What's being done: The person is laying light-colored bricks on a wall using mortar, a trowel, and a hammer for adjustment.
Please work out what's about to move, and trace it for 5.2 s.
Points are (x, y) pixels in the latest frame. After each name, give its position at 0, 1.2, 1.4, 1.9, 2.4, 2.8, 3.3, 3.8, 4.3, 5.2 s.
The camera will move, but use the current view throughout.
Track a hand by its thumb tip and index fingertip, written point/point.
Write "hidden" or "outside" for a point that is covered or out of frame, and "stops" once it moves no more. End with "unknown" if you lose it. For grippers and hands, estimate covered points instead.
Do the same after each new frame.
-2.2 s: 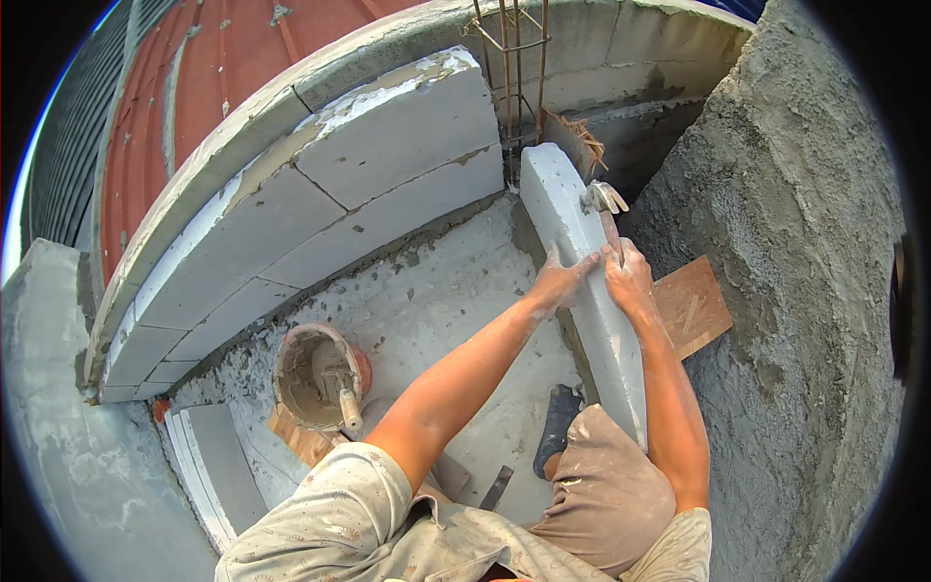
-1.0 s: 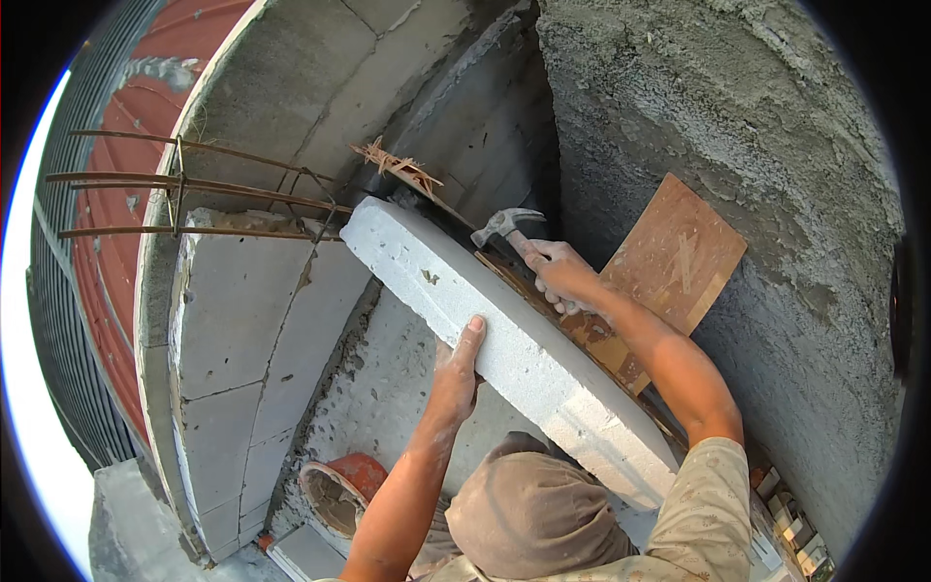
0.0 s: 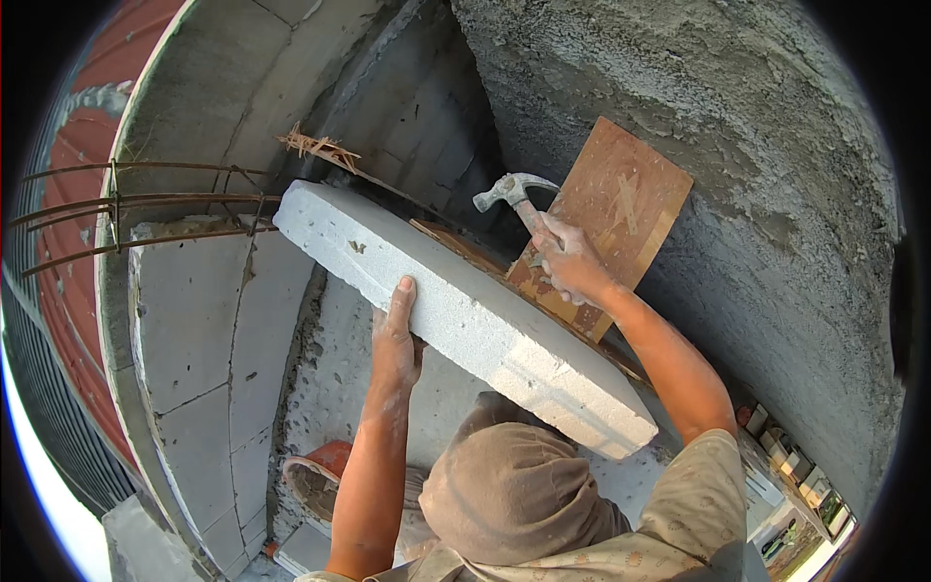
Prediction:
claw hammer with wooden handle: (531, 218) (619, 300) (703, 380) (576, 371) (408, 279) (394, 276) (427, 295) (463, 303) (622, 411) (419, 410)
left hand: (406, 285)/(406, 283) (425, 280)/(402, 270) (453, 265)/(405, 260) (470, 266)/(415, 268) (496, 294)/(429, 277) (487, 298)/(423, 282) (482, 309)/(421, 281) (479, 314)/(424, 287) (481, 308)/(411, 284) (363, 526)/(365, 518)
right hand: (539, 242)/(535, 227) (635, 333)/(636, 294) (675, 420)/(695, 380) (597, 396)/(609, 358) (450, 287)/(412, 238) (438, 304)/(395, 261) (487, 299)/(442, 267) (526, 333)/(488, 299) (631, 444)/(630, 441) (444, 401)/(434, 398)

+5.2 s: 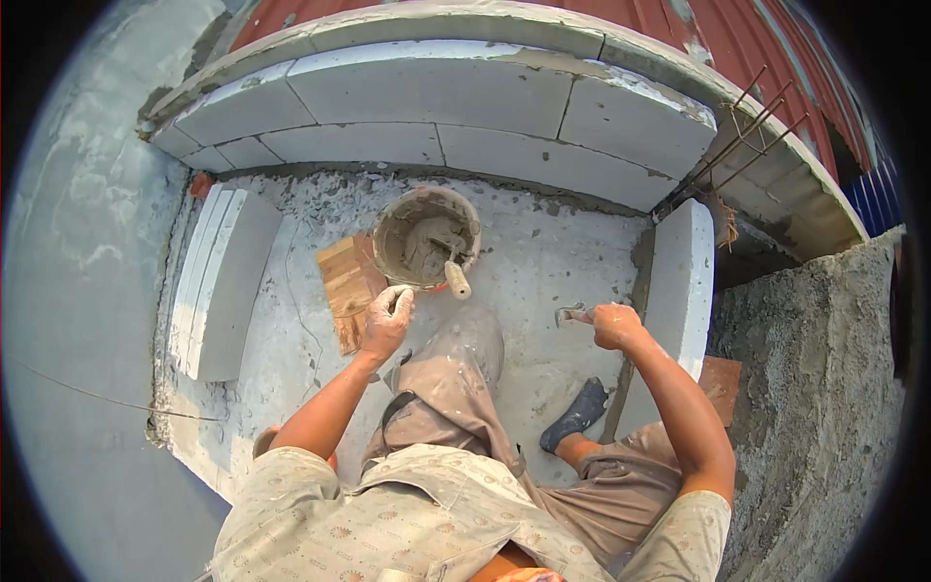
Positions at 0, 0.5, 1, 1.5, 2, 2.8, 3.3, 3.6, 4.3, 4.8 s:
claw hammer with wooden handle: (583, 316) (553, 343) stops
trowel with pale handle: (452, 268) (452, 268) (452, 268) (488, 290) (461, 283) (482, 281) (488, 298) (484, 315) (490, 323) (515, 402)
mortar-caked orange bucket: (428, 239) (428, 239) (428, 239) (428, 239) (428, 239) (428, 239) (428, 239) (428, 239) (477, 281) (505, 359)
left hand: (409, 294)/(412, 292) (415, 378)/(385, 358) (431, 376)/(394, 353) (370, 431)/(363, 444) (338, 392)/(313, 397) (336, 351)/(313, 379) (362, 338)/(366, 358) (375, 346)/(367, 363) (451, 213)/(458, 226) (514, 278)/(515, 276)
right hand: (606, 332)/(589, 323) (508, 249)/(514, 257) (531, 255)/(527, 265) (514, 266)/(530, 271) (480, 290)/(505, 278) (481, 308)/(509, 290) (471, 311)/(515, 282) (463, 311)/(505, 310) (465, 320)/(482, 317) (506, 409)/(507, 410)

